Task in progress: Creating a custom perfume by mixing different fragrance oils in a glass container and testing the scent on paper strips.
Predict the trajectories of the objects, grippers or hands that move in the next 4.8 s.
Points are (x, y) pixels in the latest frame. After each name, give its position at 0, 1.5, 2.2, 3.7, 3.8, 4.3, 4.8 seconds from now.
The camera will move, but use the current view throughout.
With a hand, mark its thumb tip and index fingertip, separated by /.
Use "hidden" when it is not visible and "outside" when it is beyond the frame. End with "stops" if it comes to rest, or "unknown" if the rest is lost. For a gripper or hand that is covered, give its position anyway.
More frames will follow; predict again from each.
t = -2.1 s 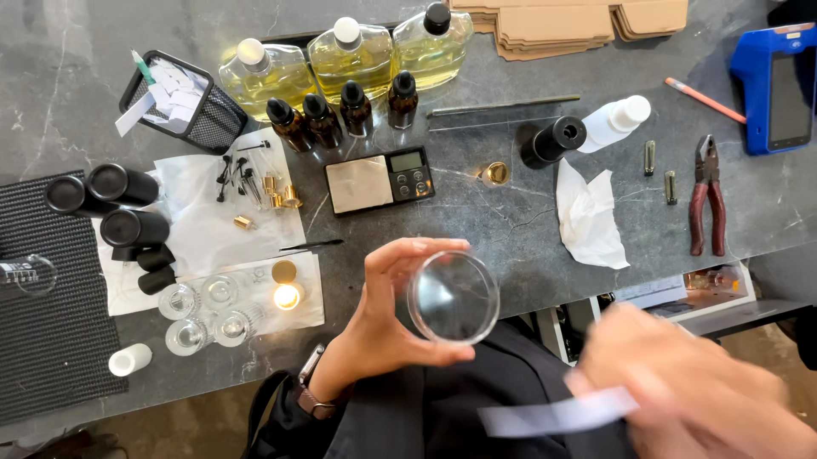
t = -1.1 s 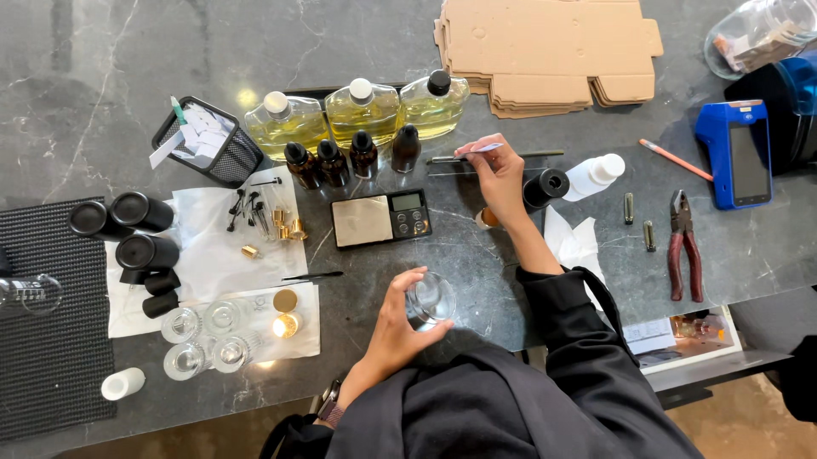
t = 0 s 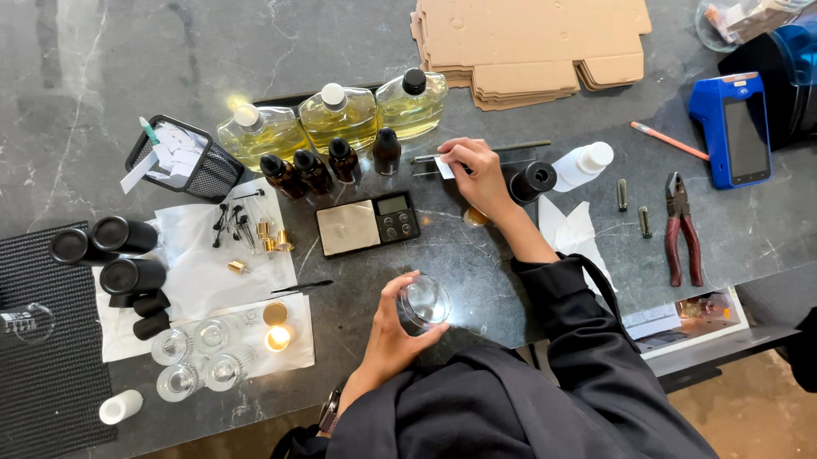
clear glass cup: (423, 303) (409, 299) (403, 301) (397, 300) (398, 303) (401, 295) (396, 290)
crumpled white tissue: (571, 235) (578, 250) (426, 263) (406, 266) (409, 270) (432, 249) (452, 256)
tall black cylindrical bottle: (531, 181) (531, 181) (531, 181) (531, 181) (531, 181) (531, 181) (553, 176)
white plastic bottle: (582, 166) (582, 166) (582, 166) (582, 166) (582, 166) (582, 166) (601, 161)
left hand: (446, 329)/(411, 282) (426, 323)/(394, 276) (421, 326)/(379, 278) (407, 319)/(373, 275) (406, 316)/(373, 274) (417, 318)/(374, 272) (414, 310)/(376, 269)
right hand: (447, 159)/(446, 166) (548, 270)/(550, 246) (427, 310)/(412, 282) (417, 322)/(396, 300) (418, 326)/(395, 303) (446, 289)/(430, 282) (532, 180)/(548, 149)

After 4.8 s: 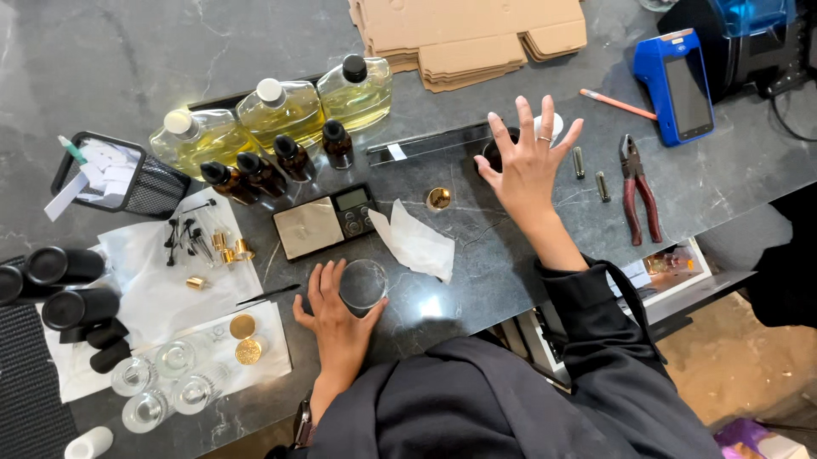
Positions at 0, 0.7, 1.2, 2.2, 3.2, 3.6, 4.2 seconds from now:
tall black cylindrical bottle: (500, 150) (553, 154) stops
white plastic bottle: (546, 130) (592, 138) stops
long clear acrylic strip holder: (431, 143) (431, 144) (461, 139) (457, 145) stops
amber dropper bottle: (295, 159) (295, 159) (295, 159) (295, 159) (365, 376) (378, 312) (377, 318)
left hand: (384, 302)/(338, 266) (386, 308)/(339, 267) (387, 307)/(340, 263) (388, 307)/(330, 268) (335, 357)/(381, 379) (331, 324)/(360, 304) (335, 314)/(386, 339)
right hand: (484, 157)/(494, 123) (479, 150)/(474, 113) (485, 136)/(476, 124) (351, 183)/(323, 163) (366, 378)/(358, 357) (399, 280)/(389, 275) (436, 226)/(424, 219)

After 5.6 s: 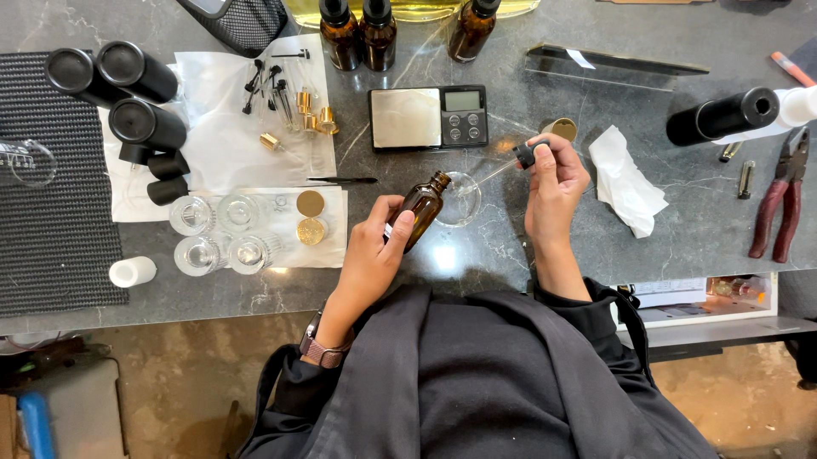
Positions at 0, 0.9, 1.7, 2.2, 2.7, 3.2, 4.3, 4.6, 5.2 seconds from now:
amber dropper bottle: (417, 212) (419, 214) (432, 220) (430, 211) (421, 40) hidden (422, 24) stops
amber dropper bottle: (378, 37) (378, 37) (378, 37) (378, 37) (378, 37) (378, 37) (468, 235) (477, 248) (409, 219)
left hand: (405, 211)/(408, 208) (408, 214)/(409, 209) (429, 232)/(424, 208) (432, 231)/(417, 193) (426, 217)/(402, 177) (421, 227)/(408, 194) (439, 234)/(468, 249) (449, 232)/(477, 267) (407, 219)/(420, 216)
right hand: (541, 145)/(531, 146) (545, 142)/(534, 144) (478, 175)/(481, 179) (465, 205)/(461, 172) (436, 45)/(429, 26) (394, 11)/outside (550, 195)/(535, 184) (617, 177)/(593, 174) (568, 167)/(553, 165)

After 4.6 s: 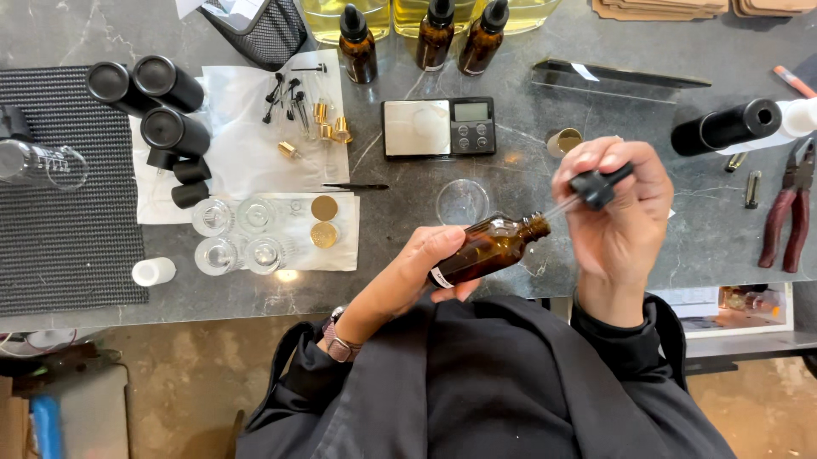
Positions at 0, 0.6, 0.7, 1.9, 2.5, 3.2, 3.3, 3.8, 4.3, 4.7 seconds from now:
amber dropper bottle: (485, 250) (421, 223) (426, 222) (441, 235) (428, 227) (430, 216) (433, 218) (421, 203) (397, 52) (390, 45)
left hand: (459, 231)/(485, 266) (418, 222)/(430, 220) (422, 223)/(431, 220) (436, 238)/(447, 227) (431, 242)/(431, 215) (438, 238)/(412, 182) (438, 238)/(403, 176) (434, 224)/(379, 168) (241, 102)/(209, 61) outside/(174, 4)
right hand: (620, 178)/(597, 176) (574, 173)/(559, 171) (561, 177)/(548, 176) (573, 156)/(557, 152) (476, 202)/(472, 182) (477, 191)/(463, 164) (470, 188)/(468, 182) (444, 186)/(432, 165) (409, 48)/(401, 27) (394, 42)/outside

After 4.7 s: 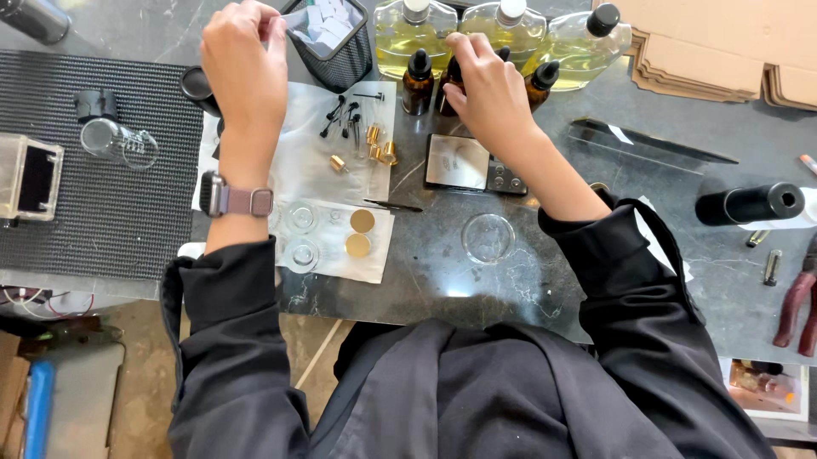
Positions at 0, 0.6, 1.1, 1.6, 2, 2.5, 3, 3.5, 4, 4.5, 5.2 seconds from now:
clear glass cup: (488, 238) (488, 238) (489, 245) (497, 257) (489, 267) (488, 274) (492, 272) (488, 272) (484, 273) (482, 262) (479, 265)
white paper test strip: (292, 22) (513, 206) (516, 240) (519, 245) (496, 283) (490, 268) (501, 248) (509, 247) (507, 269) (494, 268) (494, 270)
left hand: (278, 23)/(279, 29) (497, 239)/(483, 192) (496, 271)/(501, 203) (515, 275)/(491, 235) (509, 281)/(484, 238) (512, 304)/(476, 238) (514, 299)/(477, 237) (512, 302)/(477, 236) (508, 306)/(469, 228) (511, 282)/(473, 233) (510, 288)/(466, 234)
right hand: (454, 84)/(454, 46) (546, 202)/(533, 199) (533, 254)/(523, 238) (550, 267)/(529, 257) (538, 273)/(511, 271) (540, 269)/(514, 272) (537, 264)/(512, 263) (536, 264)/(519, 266) (538, 271)/(525, 275) (523, 271)/(514, 274) (528, 272)/(516, 276)

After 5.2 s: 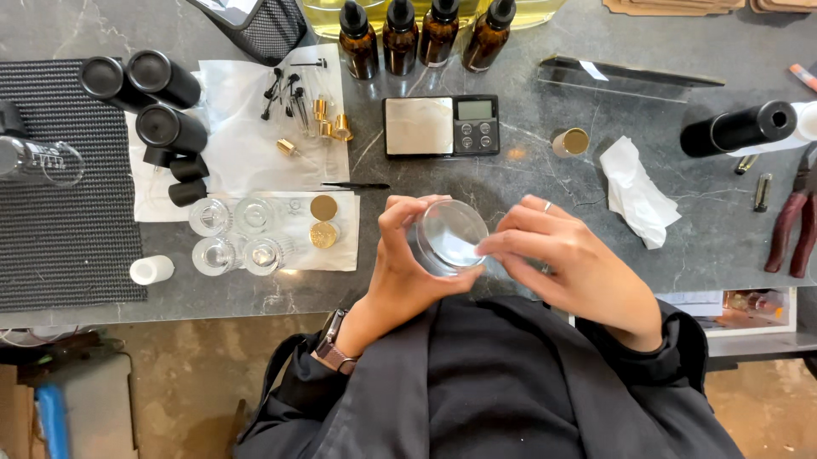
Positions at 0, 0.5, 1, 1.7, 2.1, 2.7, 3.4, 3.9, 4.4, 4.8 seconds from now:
clear glass cup: (451, 237) (452, 233) (456, 232) (457, 237) (461, 256) (455, 247) (457, 238) (476, 222) stops
white paper test strip: (460, 247) (464, 234) (489, 234) (478, 227) (469, 268) (485, 231) (472, 241) (549, 175) (621, 113) (675, 67)
left hand: (482, 260)/(425, 210) (481, 258)/(421, 205) (487, 258)/(436, 209) (486, 267)/(432, 216) (475, 303)/(430, 212) (486, 286)/(427, 215) (487, 270)/(432, 213) (493, 254)/(464, 195) (493, 257)/(472, 199) (494, 259)/(477, 205)
right hand: (497, 244)/(484, 250) (501, 235)/(483, 236) (496, 234)/(489, 230) (503, 241)/(481, 240) (506, 258)/(484, 263) (506, 241)/(484, 246) (496, 237)/(477, 236) unknown

